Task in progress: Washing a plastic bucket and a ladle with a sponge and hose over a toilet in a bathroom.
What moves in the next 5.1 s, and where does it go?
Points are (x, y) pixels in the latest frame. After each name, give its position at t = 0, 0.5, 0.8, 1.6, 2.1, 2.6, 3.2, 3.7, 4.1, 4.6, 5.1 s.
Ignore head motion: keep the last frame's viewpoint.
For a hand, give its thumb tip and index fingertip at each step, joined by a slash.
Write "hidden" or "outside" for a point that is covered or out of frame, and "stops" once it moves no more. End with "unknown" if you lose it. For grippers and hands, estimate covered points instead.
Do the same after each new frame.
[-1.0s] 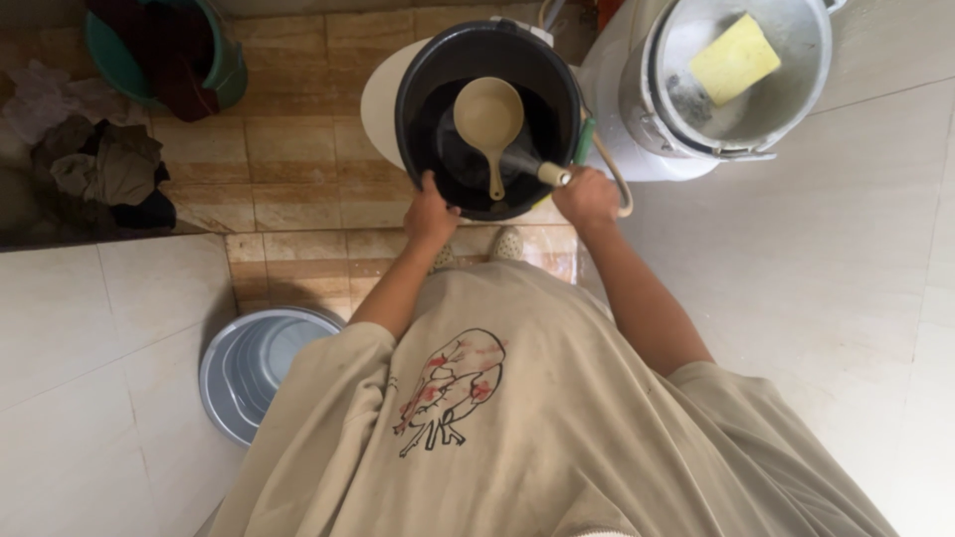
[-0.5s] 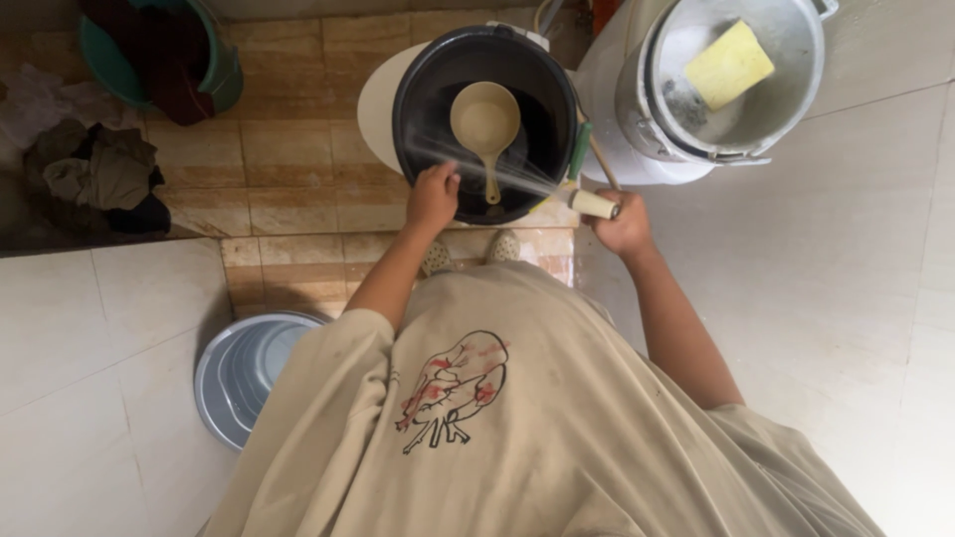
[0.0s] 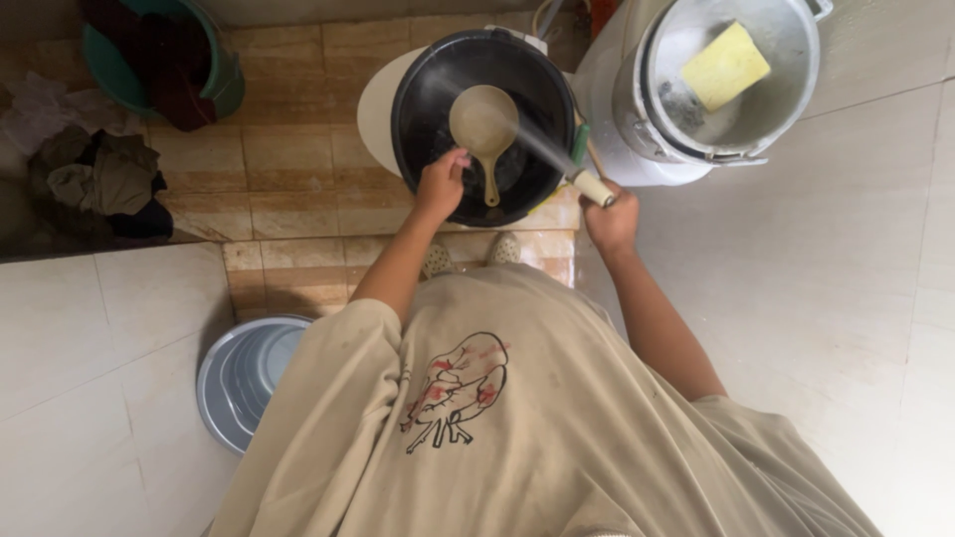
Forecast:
cream spray nozzle with hose: (594, 188) (551, 170) (528, 204) (541, 194) (547, 199) (535, 214) (541, 205) (539, 211) (536, 214) (540, 213) (546, 198)
left hand: (460, 160)/(465, 147) (434, 221)/(438, 195) (434, 219)/(440, 197) (430, 222)/(441, 197) (431, 225)/(442, 197) stops
right hand: (583, 194)/(585, 185) (563, 177)/(568, 169) (545, 210)/(543, 200) (554, 203)/(551, 194) (556, 206)/(552, 201) (548, 222)/(540, 207) (552, 213)/(547, 204) (551, 220)/(545, 206) (549, 225)/(541, 211) (552, 223)/(545, 211) (558, 207)/(552, 195)

